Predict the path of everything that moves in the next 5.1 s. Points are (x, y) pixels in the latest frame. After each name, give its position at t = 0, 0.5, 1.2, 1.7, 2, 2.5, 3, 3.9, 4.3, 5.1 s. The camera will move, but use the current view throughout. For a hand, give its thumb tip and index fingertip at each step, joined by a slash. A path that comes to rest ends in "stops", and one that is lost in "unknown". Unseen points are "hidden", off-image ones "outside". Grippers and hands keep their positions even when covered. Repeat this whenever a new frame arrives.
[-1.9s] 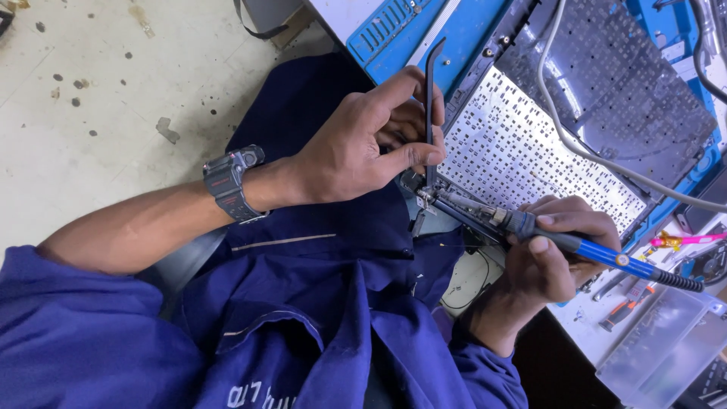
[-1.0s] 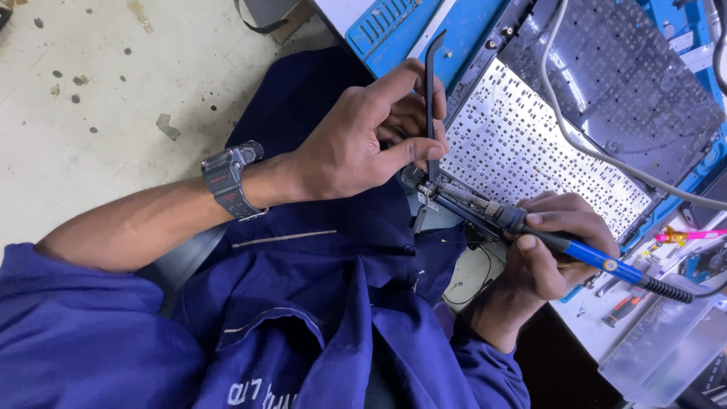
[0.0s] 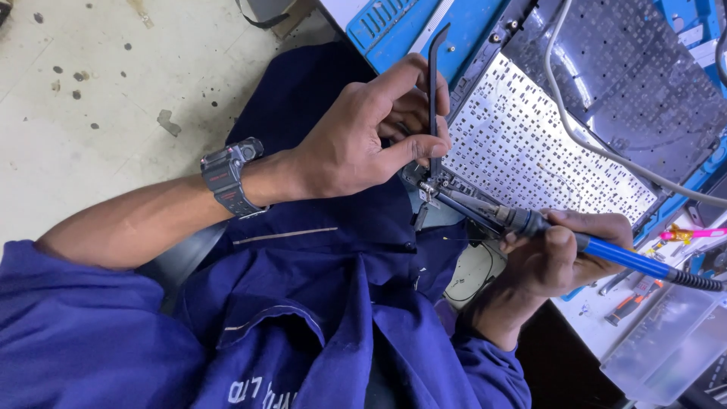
black plastic pry tool: (433, 100) (434, 100) (435, 100) (436, 100) (435, 101) (434, 102) (433, 96) (428, 89) (432, 93) (443, 121)
left hand: (453, 148)/(440, 115) (452, 150)/(440, 115) (454, 150)/(442, 114) (455, 150)/(445, 114) (454, 150)/(443, 115) (455, 151)/(444, 115) (454, 147)/(440, 113) (452, 139)/(436, 105) (456, 154)/(441, 115) (453, 175)/(448, 142)
right hand: (565, 222)/(572, 222) (554, 229)/(565, 226) (545, 223)/(551, 221) (562, 217)/(566, 218) (560, 222)/(566, 221) (553, 221)/(560, 220) (556, 224)/(557, 222) (562, 228)/(566, 227) (551, 226)/(555, 223) (549, 223)/(557, 220)

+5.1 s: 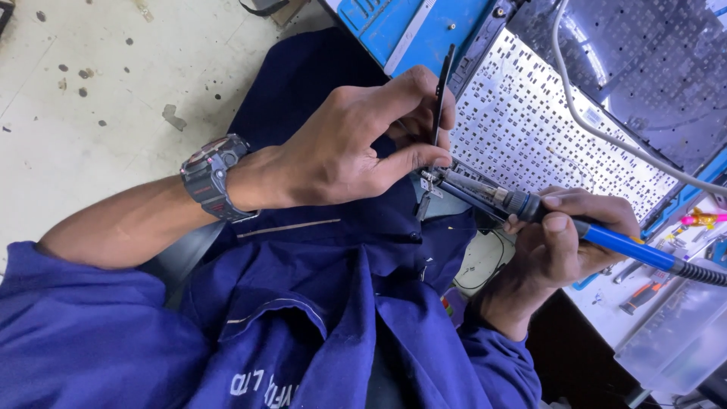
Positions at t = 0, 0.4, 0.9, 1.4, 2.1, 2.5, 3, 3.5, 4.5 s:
blue soldering iron: (580, 228) (585, 232) (583, 229) (580, 225) (589, 225) (582, 224) (578, 226) (584, 228) (598, 230)
black plastic pry tool: (440, 107) (439, 104) (438, 101) (433, 94) (433, 94) (433, 94) (433, 94) (434, 93) (422, 78)
left hand: (451, 163)/(444, 129) (451, 164)/(441, 127) (452, 161)/(443, 123) (451, 152)/(443, 114) (450, 148)/(441, 111) (449, 146)/(441, 112) (450, 146)/(442, 112) (449, 146)/(441, 112) (448, 135)/(434, 97)
right hand: (557, 212)/(566, 208) (565, 217)/(569, 214) (559, 212)/(567, 207) (553, 208)/(560, 204) (569, 206)/(572, 206) (559, 201)/(562, 204) (552, 208)/(555, 202) (560, 208)/(567, 206) (589, 234)/(598, 209)

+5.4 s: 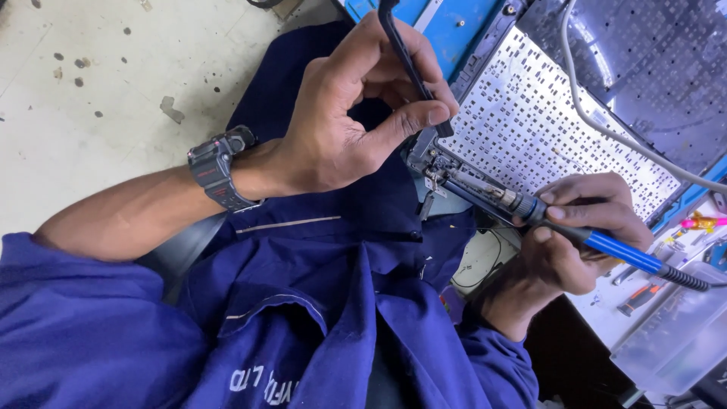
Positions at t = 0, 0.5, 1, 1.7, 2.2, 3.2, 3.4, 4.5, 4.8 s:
black plastic pry tool: (409, 65) (414, 66) (416, 67) (418, 69) (420, 70) (419, 72) stops
left hand: (453, 112)/(428, 78) (455, 119)/(437, 77) (456, 118)/(435, 81) (455, 120)/(435, 87) (457, 121)/(436, 84) (456, 122)/(433, 90) (456, 122)/(437, 90) stops
right hand: (551, 235)/(557, 214) (541, 224)/(550, 218) (545, 228)/(552, 218) (546, 227)/(556, 220) (536, 226)/(549, 219) (542, 225)/(555, 222) (542, 224)/(554, 219) (541, 226)/(552, 219) (537, 231)/(555, 220)

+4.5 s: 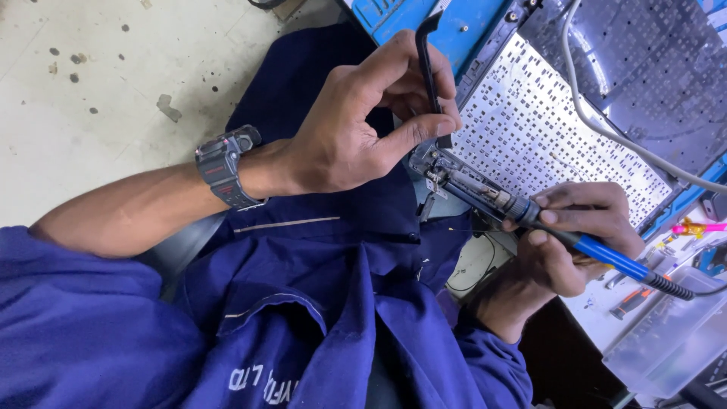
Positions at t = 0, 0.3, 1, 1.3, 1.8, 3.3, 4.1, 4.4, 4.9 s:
blue soldering iron: (570, 239) (570, 241) (572, 239) (570, 240) (570, 241) (582, 235) (586, 232) (580, 232) (576, 231)
right hand: (539, 228)/(550, 221) (535, 234)/(553, 223) (541, 228)/(556, 219) (540, 227)/(550, 214) (537, 229)/(552, 218) (572, 231)/(573, 219) (569, 212)/(596, 217) (556, 214)/(588, 220) (551, 217)/(589, 219)

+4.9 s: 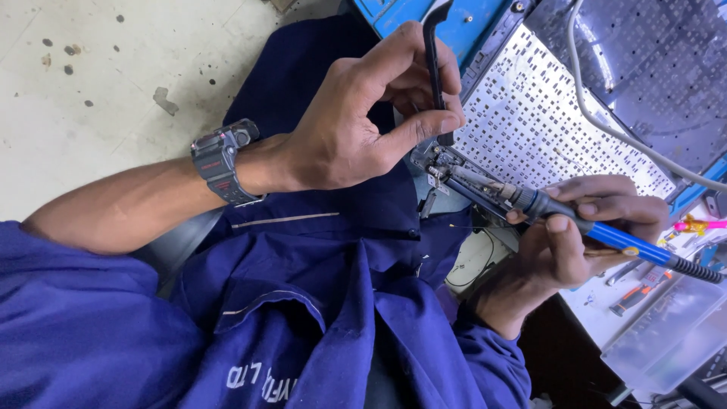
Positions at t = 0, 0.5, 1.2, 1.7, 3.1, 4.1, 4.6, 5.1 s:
blue soldering iron: (584, 226) (592, 226) (616, 239) (612, 236) (610, 236) (607, 238) (606, 238) (599, 236)
black plastic pry tool: (434, 72) (439, 73) (638, 1) outside stops
silver metal tweezers: outside outside outside outside (665, 226) (540, 230) (532, 223) (541, 219)
left hand: (464, 124)/(448, 92) (462, 122)/(444, 89) (487, 45)/outside outside (510, 176)/(555, 149) (478, 199)/(511, 195) (467, 187)/(510, 192) (473, 183)/(514, 186)
right hand: (558, 212)/(597, 213) (580, 210)/(606, 213) (585, 219)/(608, 221) (582, 216)/(603, 218) (584, 217)/(606, 218) (586, 217)/(603, 219) (583, 219)/(603, 220) (578, 214)/(595, 216)

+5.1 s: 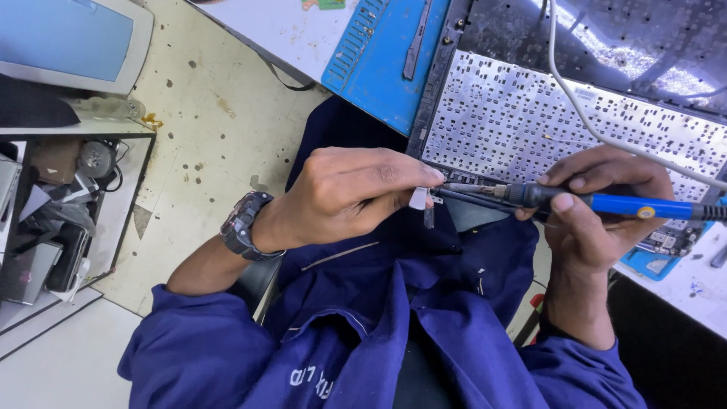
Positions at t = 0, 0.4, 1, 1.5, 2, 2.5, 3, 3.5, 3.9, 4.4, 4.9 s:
blue soldering iron: (588, 203) (588, 202) (588, 203) (583, 202) (573, 203) (575, 204) (587, 201) (605, 193) (603, 184) (580, 180) (574, 182)
silver metal tweezers: (421, 195) (421, 196) (418, 197) (414, 192) (410, 191) (403, 190) (353, 78) (349, 88) (395, 104) (363, 108) (343, 93)
left hand: (417, 183)/(435, 176) (421, 188)/(434, 177) (430, 192)/(432, 179) (411, 170)/(429, 176) (417, 177)/(427, 175) (418, 184)/(421, 175) (364, 72)/(376, 53) (355, 108)/(368, 70) (396, 125)/(390, 120) (372, 123)/(373, 125) (353, 104)/(362, 115)
right hand: (557, 187)/(581, 185) (556, 190)/(577, 186) (557, 189)/(578, 188) (550, 192)/(572, 189) (541, 194)/(565, 188) (541, 193)/(563, 189) (554, 188)/(573, 181) (596, 192)/(595, 173) (602, 197)/(596, 171) (548, 181)/(561, 170) (549, 177)/(560, 172)

